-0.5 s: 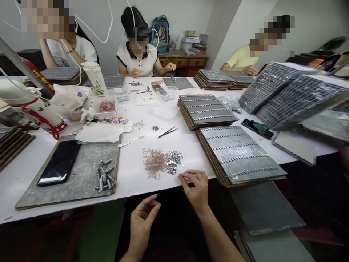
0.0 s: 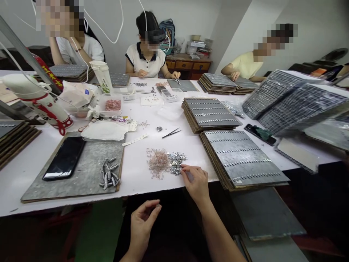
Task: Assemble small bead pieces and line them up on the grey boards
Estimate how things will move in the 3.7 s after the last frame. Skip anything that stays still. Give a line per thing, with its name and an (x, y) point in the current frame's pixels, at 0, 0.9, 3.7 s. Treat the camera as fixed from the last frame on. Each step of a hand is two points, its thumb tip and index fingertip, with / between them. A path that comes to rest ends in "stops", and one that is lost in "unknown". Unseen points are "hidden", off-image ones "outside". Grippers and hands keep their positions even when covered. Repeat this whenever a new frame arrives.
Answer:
small silver bead piece: (181, 169) (157, 205) (262, 178)
right hand: (182, 170)/(182, 171) (159, 206)/(160, 209) (263, 184)/(259, 184)

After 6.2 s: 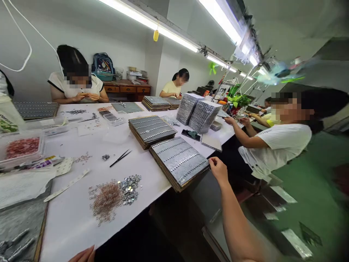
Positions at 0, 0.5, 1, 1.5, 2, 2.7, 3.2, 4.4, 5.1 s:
right hand: (210, 159)/(209, 161) (207, 159)/(206, 160) (203, 155)/(206, 160) (113, 232)/(106, 224) (107, 243)/(102, 228) (115, 235)/(108, 224) outside outside (109, 260)/outside

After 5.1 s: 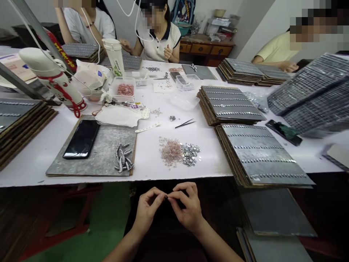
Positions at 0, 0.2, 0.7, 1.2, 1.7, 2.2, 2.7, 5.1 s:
small silver bead piece: (167, 196) (168, 196) (167, 196) (166, 196) (165, 197) (168, 197) (173, 205) (172, 192)
left hand: (164, 194)/(166, 199) (166, 196)/(169, 199) (166, 196)/(168, 197) (163, 195)/(166, 198) (162, 194)/(163, 199) (167, 198)/(168, 202) (170, 201)/(171, 207) (120, 179)/(122, 179)
right hand: (172, 194)/(170, 196) (173, 195)/(170, 196) (173, 195)/(170, 196) (171, 196)/(168, 198) (170, 197)/(168, 199) (173, 198)/(169, 198) (176, 201)/(173, 191) (177, 191)/(176, 193)

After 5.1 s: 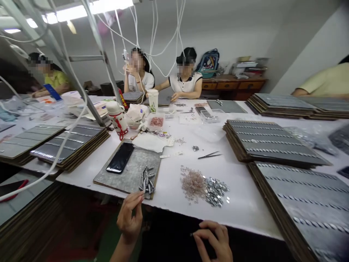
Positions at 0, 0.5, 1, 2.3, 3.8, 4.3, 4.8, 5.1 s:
small silver bead piece: (191, 234) (200, 239) (195, 242) hidden hidden hidden hidden hidden
small silver bead piece: hidden hidden hidden hidden hidden (217, 252) (204, 243) (197, 235)
left hand: (142, 199)/(144, 199) (199, 248)/(195, 248) (192, 233)/(196, 238) (190, 233)/(189, 226) (190, 243)/(187, 228) (213, 254)/(213, 247) (201, 235)/(200, 240) (196, 230)/(195, 231)
right hand: (197, 235)/(197, 237) (208, 240)/(205, 241) (204, 244)/(199, 247) (223, 222)/(227, 208) (220, 241)/(217, 241) (216, 253)/(217, 258) (209, 242)/(208, 246) (224, 222)/(219, 217)

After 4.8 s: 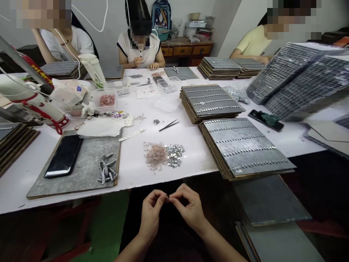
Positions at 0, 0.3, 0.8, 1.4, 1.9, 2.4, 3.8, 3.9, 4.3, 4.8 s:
small silver bead piece: (167, 198) (163, 194) (163, 196) (161, 196) (160, 196) (161, 195) hidden hidden hidden hidden
left hand: (165, 193)/(166, 197) (161, 192)/(161, 192) (159, 194)/(163, 192) (158, 194)/(161, 191) (159, 197)/(158, 193) (157, 194)/(160, 192) (159, 197)/(160, 200) (158, 198)/(159, 199) (150, 189)/(154, 184) (154, 184)/(148, 169)
right hand: (171, 196)/(171, 198) (182, 175)/(178, 174) (168, 194)/(161, 187) (168, 194)/(165, 196) (165, 196)/(162, 197) (167, 194)/(165, 196) (168, 188)/(165, 188) (171, 180)/(170, 180) (178, 171)/(174, 166) (158, 185)/(156, 173)

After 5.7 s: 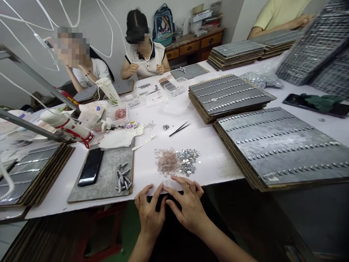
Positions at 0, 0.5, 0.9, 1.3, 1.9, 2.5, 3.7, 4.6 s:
small pink bead: hidden hidden hidden hidden (166, 206) (161, 209) (168, 202) (174, 211)
left hand: (161, 195)/(162, 186) (158, 196)/(156, 191) (160, 196)/(156, 188) (156, 195)/(161, 190) (158, 206)/(163, 206) (154, 209)/(158, 209) (126, 199)/(123, 200) (170, 207)/(173, 205)
right hand: (168, 198)/(164, 186) (168, 197)/(164, 184) (163, 203)/(161, 193) (172, 193)/(171, 187) (171, 202)/(169, 204) (167, 208)/(165, 206) (172, 198)/(173, 199) (181, 208)/(178, 211)

